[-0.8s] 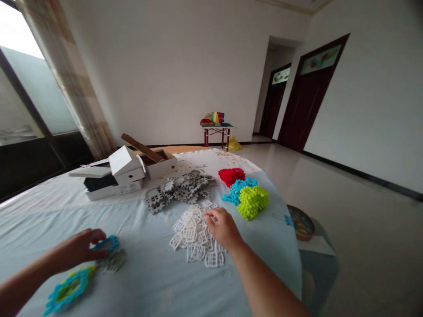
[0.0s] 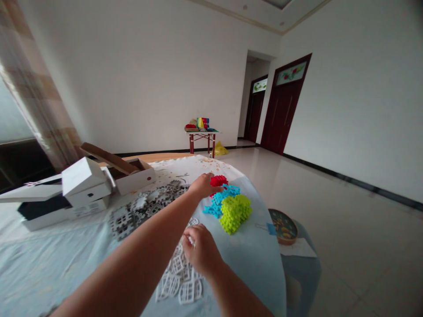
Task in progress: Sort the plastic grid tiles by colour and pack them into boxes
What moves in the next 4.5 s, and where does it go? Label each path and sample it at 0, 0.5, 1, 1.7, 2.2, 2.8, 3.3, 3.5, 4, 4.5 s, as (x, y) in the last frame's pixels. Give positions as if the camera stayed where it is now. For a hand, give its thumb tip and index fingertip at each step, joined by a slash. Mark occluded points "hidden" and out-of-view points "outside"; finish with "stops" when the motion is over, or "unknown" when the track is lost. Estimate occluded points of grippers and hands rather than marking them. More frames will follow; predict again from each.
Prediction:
blue plastic frame tile: outside outside outside (37, 307) (117, 252) (136, 232) (222, 183) (227, 189) hidden hidden
left hand: (221, 190)/(213, 179) (144, 214)/(143, 211) outside/(18, 315) outside/(54, 288) (117, 252)/(117, 254) (137, 239)/(136, 229) (223, 188)/(217, 180) (217, 186)/(211, 180) (119, 230)/(121, 226) outside/(62, 286)

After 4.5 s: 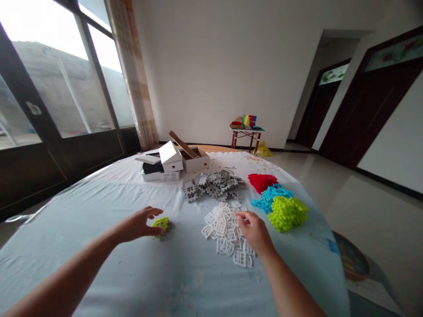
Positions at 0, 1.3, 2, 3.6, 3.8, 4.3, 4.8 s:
lime green plastic tile: (160, 225) (207, 225) (206, 230) hidden hidden hidden hidden
left hand: (164, 228)/(166, 213) (208, 232)/(211, 215) (185, 206)/(188, 201) (156, 203)/(158, 203) (155, 205)/(159, 203) (137, 206)/(140, 201) (137, 206)/(141, 204)
right hand: (241, 217)/(236, 215) (211, 244)/(210, 221) (238, 220)/(234, 212) (300, 190)/(297, 185) (272, 191)/(269, 188) (182, 228)/(175, 225) (172, 231)/(169, 226)

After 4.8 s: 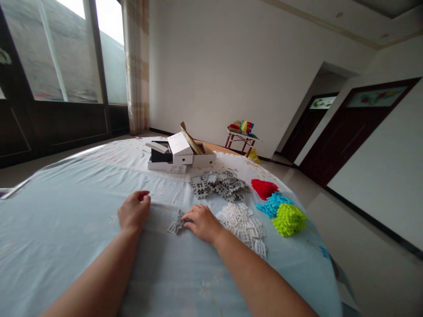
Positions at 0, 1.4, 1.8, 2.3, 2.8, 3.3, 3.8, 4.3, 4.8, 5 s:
small white grid piece: (172, 228) (171, 230) (201, 220) hidden hidden hidden hidden hidden hidden hidden
shallow black box: (161, 156) (161, 156) (161, 156) (161, 156) (161, 156) (161, 156) (161, 156) (161, 156) (162, 157) (156, 164)
flat white box insert: (157, 146) (157, 146) (157, 146) (157, 146) (157, 146) (157, 146) (157, 146) (157, 146) (156, 148) (152, 154)
left hand: (147, 196)/(148, 193) (146, 195)/(149, 192) (146, 195)/(149, 192) (146, 196)/(149, 194) (156, 198)/(157, 195) (165, 200)/(166, 197) (179, 192)/(178, 191) (156, 166)/(151, 160) (157, 160)/(154, 156) (152, 167)/(149, 164)
right hand: (185, 225)/(182, 220) (169, 237)/(173, 231) (205, 221)/(202, 222) (253, 210)/(248, 206) (261, 212)/(255, 209) (261, 211)/(254, 209) (257, 213)/(252, 212) (254, 215)/(249, 214) stops

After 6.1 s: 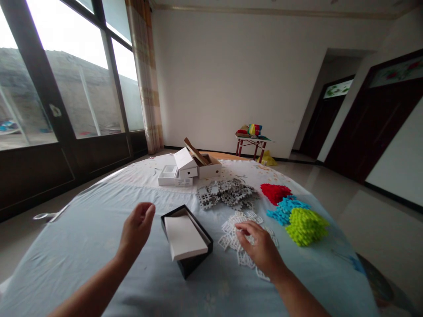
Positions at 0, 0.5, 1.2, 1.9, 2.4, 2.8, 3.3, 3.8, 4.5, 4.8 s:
shallow black box: (187, 241) (182, 252) (182, 255) (187, 256) (191, 258) (195, 259) stops
flat white box insert: (184, 237) (184, 231) (185, 211) stops
left hand: (156, 208)/(156, 210) (162, 208)/(170, 216) (149, 255)/(167, 219) unknown
right hand: (240, 233)/(235, 227) (206, 238)/(198, 231) (204, 207)/(207, 201) (249, 225)/(246, 220) (240, 253)/(238, 228) (244, 237)/(249, 218) (245, 234)/(247, 222) (245, 232)/(246, 225) (243, 239)/(246, 231) (242, 237)/(244, 229)

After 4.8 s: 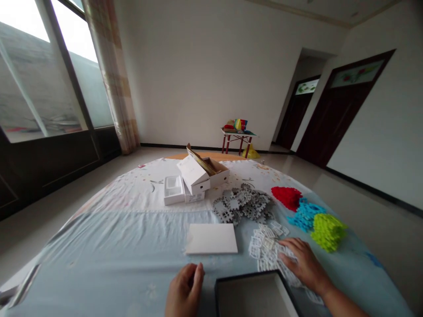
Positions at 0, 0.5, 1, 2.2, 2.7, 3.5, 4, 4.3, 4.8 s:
handful of white grid tiles: hidden hidden hidden (288, 251) (288, 252) (296, 243) outside stops
left hand: (203, 265)/(204, 281) (201, 266)/(202, 283) (205, 266)/(203, 276) (207, 258)/(202, 265) (202, 253)/(200, 259) (204, 255)/(204, 261) stops
right hand: (281, 255)/(278, 244) (281, 253)/(278, 245) (296, 241)/(287, 237) (289, 260)/(283, 241) (289, 260)/(282, 247) (296, 249)/(289, 234) (287, 278)/(271, 262) (280, 250)/(275, 236) (279, 262)/(271, 243)

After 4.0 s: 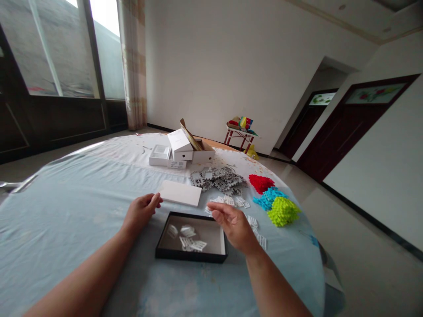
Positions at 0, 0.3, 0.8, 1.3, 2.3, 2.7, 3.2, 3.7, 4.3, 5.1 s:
handful of white grid tiles: hidden hidden (230, 216) (230, 216) (201, 235) (201, 235) (201, 235) (201, 235) hidden hidden
handful of white grid tiles: hidden hidden hidden hidden hidden (240, 225) (237, 221) (241, 206) (195, 228) (195, 228)
handful of white grid tiles: hidden hidden hidden hidden hidden (249, 243) (249, 243) (249, 243) (245, 235) (242, 225)
left hand: (162, 195)/(162, 203) (162, 195)/(163, 203) (163, 195)/(163, 203) (168, 198)/(166, 207) (170, 200)/(168, 208) stops
right hand: (215, 213)/(210, 204) (229, 210)/(229, 202) (227, 222)/(227, 209) (228, 222)/(225, 212) (231, 212)/(226, 209) (234, 236)/(239, 210) (236, 227)/(232, 215) (240, 207)/(237, 202) (216, 215)/(216, 202) (235, 224)/(242, 207)

